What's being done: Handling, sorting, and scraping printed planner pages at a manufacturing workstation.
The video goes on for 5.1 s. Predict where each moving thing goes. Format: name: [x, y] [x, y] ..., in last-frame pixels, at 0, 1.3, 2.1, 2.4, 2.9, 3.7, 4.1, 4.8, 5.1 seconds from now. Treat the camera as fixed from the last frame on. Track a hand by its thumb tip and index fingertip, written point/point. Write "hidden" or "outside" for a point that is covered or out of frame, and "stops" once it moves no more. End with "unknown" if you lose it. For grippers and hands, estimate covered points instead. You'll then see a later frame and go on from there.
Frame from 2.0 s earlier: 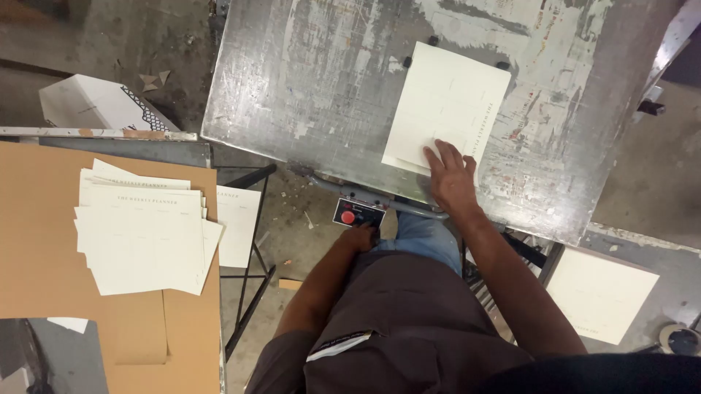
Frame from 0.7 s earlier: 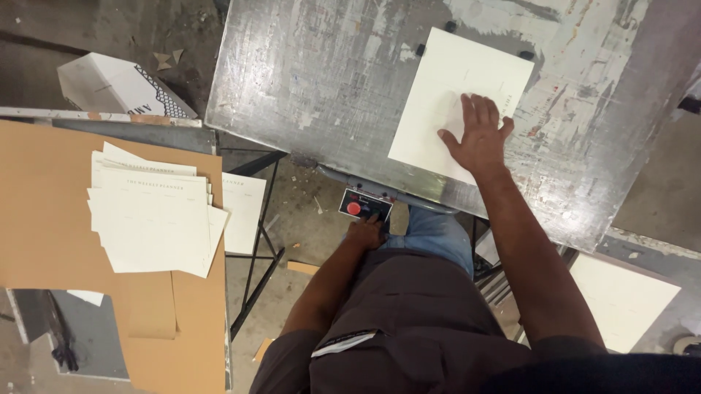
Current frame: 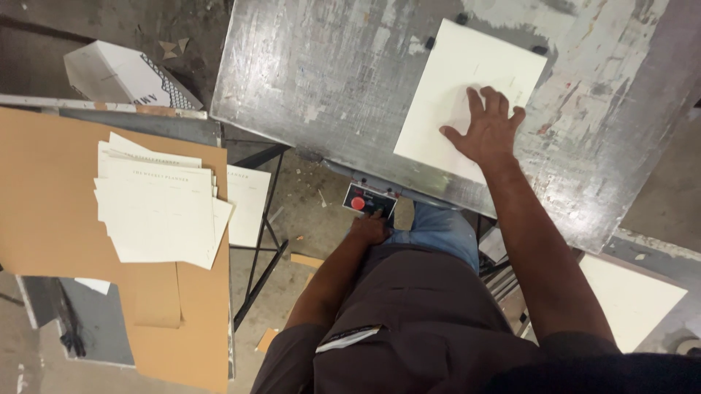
cream printed planner sheet: [471, 104] [463, 114] hidden hidden hidden [517, 132] [490, 133] stops
cream printed planner sheet: [633, 301] [633, 301] [633, 301] [627, 309] [628, 310] [645, 324] [673, 226] [644, 160] [683, 175]
left hand: [392, 233]/[385, 220] [386, 232]/[379, 225] [349, 212]/[345, 202] [354, 208]/[350, 200] [348, 214]/[344, 204] [497, 191]/[512, 169] [473, 229]/[479, 168] [445, 185]/[467, 160] [463, 169]/[477, 157]
right hand: [443, 134]/[474, 92] [463, 99]/[497, 63] [593, 278]/[648, 269] [599, 284]/[623, 277] [600, 289]/[618, 282] [605, 304]/[616, 300] [629, 273]/[637, 258] [654, 214]/[669, 204] outside

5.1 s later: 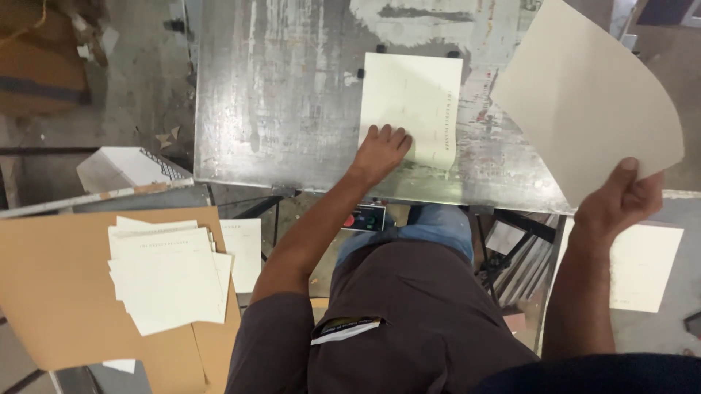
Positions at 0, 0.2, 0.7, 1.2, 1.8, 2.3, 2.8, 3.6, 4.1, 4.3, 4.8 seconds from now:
cream printed planner sheet: [410, 111] [411, 101] [226, 78] [83, 267] [165, 267] stops
cream printed planner sheet: [586, 104] [620, 104] [501, 83] [421, 104] [423, 98] [421, 107] [415, 111] [417, 111] [422, 109] [427, 100] [428, 100]
left hand: [397, 151]/[405, 137] [395, 140]/[404, 128] [173, 116]/[166, 94] [130, 289]/[120, 281] [358, 192]/[351, 177] [382, 149]/[368, 133] [377, 154]/[366, 138] [376, 165]/[362, 140] [370, 193]/[370, 183] [372, 222]/[374, 220] [380, 238]/[377, 228]
right hand: [630, 160]/[620, 157] [661, 176]/[645, 173] [501, 150]/[491, 131] [406, 149]/[394, 134] [402, 147]/[393, 127] [396, 168]/[405, 131] [448, 170]/[465, 150] [439, 171]/[460, 131] [441, 153]/[452, 135] [440, 145]/[463, 125] [438, 145]/[444, 111]

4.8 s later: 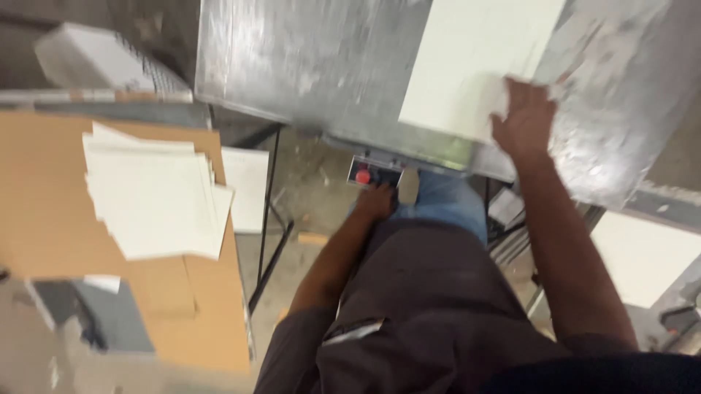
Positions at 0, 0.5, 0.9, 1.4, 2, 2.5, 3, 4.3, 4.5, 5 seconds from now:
cream printed planner sheet: [482, 57] [456, 64] outside hidden hidden outside [464, 76] [383, 101] [209, 110] outside
cream printed planner sheet: [646, 257] [646, 257] [646, 257] [646, 257] [654, 281] [658, 280] [637, 282] [635, 270] [633, 272] [628, 280]
left hand: [394, 204]/[391, 192] [385, 204]/[383, 193] [344, 190]/[342, 185] [340, 184]/[337, 174] [339, 175]/[336, 165] [356, 187]/[356, 179] [457, 162]/[467, 144] [363, 129]/[378, 108] [204, 123]/[206, 94] [95, 217]/[65, 201]
right hand: [490, 118]/[510, 79] [473, 95]/[512, 55] [568, 44]/[622, 1] [533, 200]/[551, 187] [580, 262]/[613, 257] [586, 270]/[607, 258] [577, 271]/[599, 264] [592, 253]/[617, 248] unknown

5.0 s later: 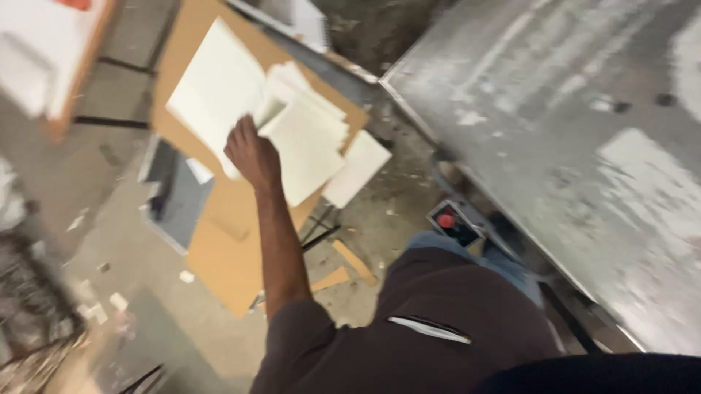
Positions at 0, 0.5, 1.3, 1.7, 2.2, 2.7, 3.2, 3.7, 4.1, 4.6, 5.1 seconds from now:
cream printed planner sheet: [217, 90] [284, 150] [347, 174] stops
cream printed planner sheet: outside outside [572, 217] [583, 217] [669, 223] [631, 219] [623, 223] [611, 181] [607, 169] stops
left hand: [252, 138]/[246, 116] [316, 153]/[302, 132] [517, 201]/[518, 201] [519, 203]/[525, 201] [556, 191]/[562, 184] [542, 190]/[550, 181] [536, 189]/[549, 179] [518, 176]/[527, 162] [524, 173]/[525, 153] [512, 193]/[528, 155] [509, 200]/[522, 162]
right hand: [621, 296]/[644, 293] outside [527, 270]/[534, 251] [594, 253]/[625, 244] [649, 250]/[659, 247] [628, 245]/[647, 237] [606, 243]/[618, 234] [614, 229]/[617, 221] [613, 217]/[631, 210] [615, 215]/[629, 207] [612, 207]/[629, 208]

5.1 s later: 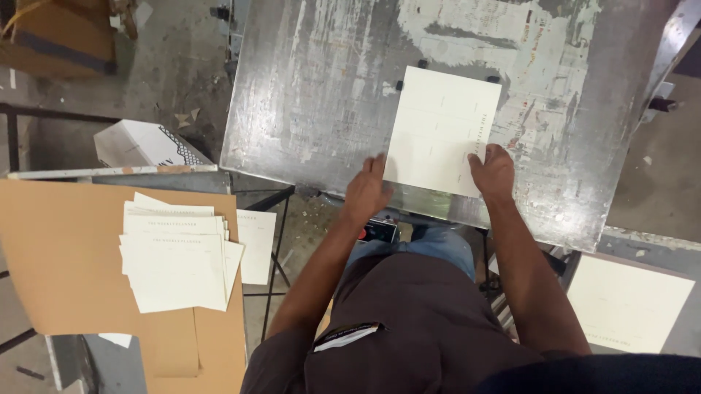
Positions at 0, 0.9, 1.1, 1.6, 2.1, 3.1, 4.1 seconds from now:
cream printed planner sheet: [442, 131] [431, 137] [432, 135] [456, 110] hidden hidden [469, 149]
cream printed planner sheet: [629, 302] [629, 302] [629, 302] [629, 302] [656, 301] [668, 304] [648, 321]
left hand: [391, 193]/[382, 157] [378, 258]/[377, 241] [379, 254]/[377, 244] [361, 242]/[359, 229] [353, 236]/[352, 227] [352, 234]/[349, 225] [414, 196]/[401, 178]
right hand: [471, 155]/[484, 149] [464, 155]/[469, 135] [460, 154]/[474, 131] [594, 143]/[615, 129] [583, 291]/[634, 287] [610, 307]/[628, 292] [604, 330]/[615, 318]

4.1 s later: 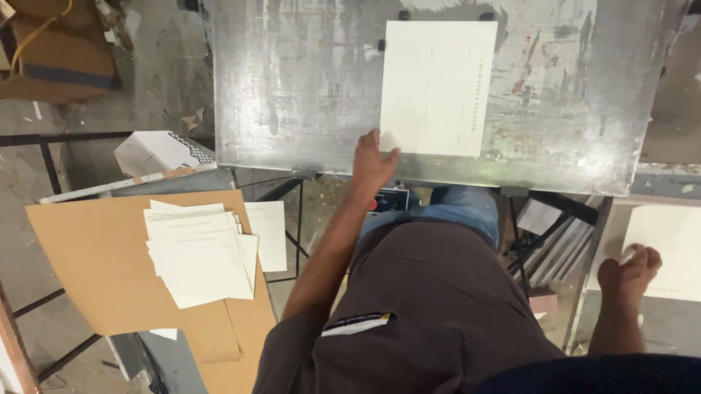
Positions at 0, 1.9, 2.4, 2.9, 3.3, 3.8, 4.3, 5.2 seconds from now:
cream printed planner sheet: [438, 89] [181, 252] [158, 275] stops
cream printed planner sheet: [664, 252] hidden hidden outside [436, 78] [424, 72] [422, 80] outside
left hand: [396, 150]/[380, 134] [225, 263]/[227, 271] [283, 226]/[270, 217] [326, 235]/[324, 227] [321, 234]/[320, 227] [369, 189]/[374, 190] [400, 131]/[405, 131] outside

